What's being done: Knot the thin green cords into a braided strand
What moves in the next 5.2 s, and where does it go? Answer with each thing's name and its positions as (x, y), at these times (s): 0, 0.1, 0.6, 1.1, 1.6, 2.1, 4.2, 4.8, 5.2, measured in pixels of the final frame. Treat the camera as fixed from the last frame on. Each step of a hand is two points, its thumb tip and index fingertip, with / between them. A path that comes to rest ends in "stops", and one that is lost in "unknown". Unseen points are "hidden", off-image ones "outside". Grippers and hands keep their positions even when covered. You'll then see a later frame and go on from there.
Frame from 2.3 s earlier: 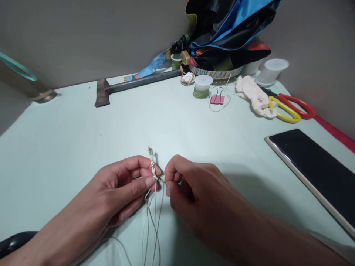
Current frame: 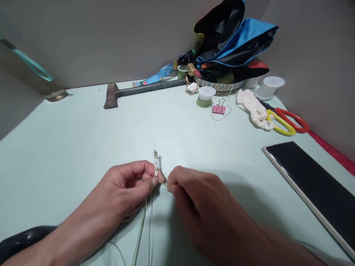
left hand: (168, 180)/(153, 191) (167, 177)/(153, 193) (167, 182)/(150, 196) (167, 178)/(152, 196) (166, 176)/(151, 195) (167, 178)/(152, 195) (163, 176)/(154, 194) (165, 191)/(152, 196) (177, 182)/(167, 202)
right hand: (176, 194)/(182, 202) (177, 195)/(182, 203) (184, 180)/(176, 188) (168, 199)/(162, 211) (169, 199)/(161, 210) (156, 215)/(151, 223) (170, 191)/(169, 209) (177, 190)/(188, 204) (175, 198)/(188, 208)

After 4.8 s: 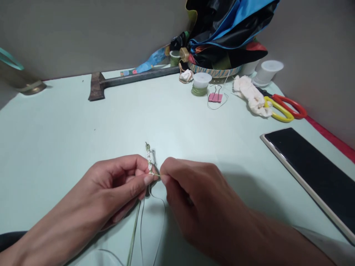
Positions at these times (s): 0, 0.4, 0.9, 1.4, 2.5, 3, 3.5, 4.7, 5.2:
braided green and white cord strand: (150, 167) (151, 166) (150, 167) (148, 166) (151, 163) (152, 159) hidden hidden hidden
left hand: (159, 186)/(144, 193) (172, 177)/(162, 198) (153, 188)/(142, 192) (160, 182)/(145, 188) (157, 161)/(157, 166) unknown
right hand: (172, 185)/(183, 199) (169, 193)/(183, 204) (163, 185)/(177, 202) (167, 191)/(177, 199) (140, 155)/(149, 148) (131, 140)/(137, 135) unknown

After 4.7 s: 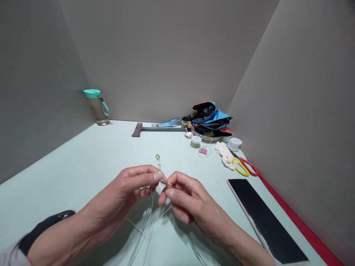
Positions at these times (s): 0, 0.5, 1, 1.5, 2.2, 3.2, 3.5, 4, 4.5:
braided green and white cord strand: (160, 172) (159, 174) (159, 173) (160, 174) (167, 182) (167, 185) (170, 183) (174, 189) (173, 190)
left hand: (167, 173)/(162, 186) (168, 176)/(160, 195) (168, 170)/(162, 185) (168, 170)/(161, 190) (174, 180)/(171, 179) (175, 183)/(161, 197) (174, 179)/(165, 194) (177, 185)/(172, 202) (178, 197)/(167, 212)
right hand: (160, 188)/(168, 195) (142, 206)/(154, 210) (154, 196)/(152, 220) (162, 191)/(158, 193) (164, 188)/(166, 203) (166, 195)/(174, 208) (166, 184)/(174, 197) (163, 181)/(175, 188) (163, 181)/(174, 188)

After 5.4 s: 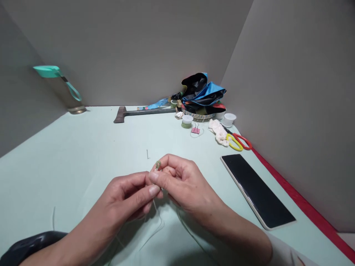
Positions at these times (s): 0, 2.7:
braided green and white cord strand: (157, 180) (148, 162)
left hand: (165, 181)/(164, 194) (153, 161)/(151, 166)
right hand: (134, 171)/(157, 180) (141, 146)/(144, 145)

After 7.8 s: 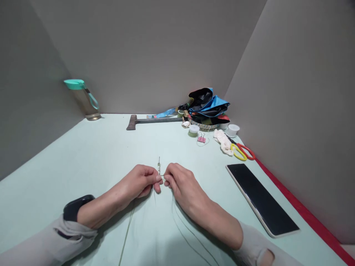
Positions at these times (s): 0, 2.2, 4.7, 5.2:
left hand: (165, 175)/(159, 185) (139, 203)/(134, 200) unknown
right hand: (169, 176)/(167, 183) (185, 208)/(189, 213) unknown

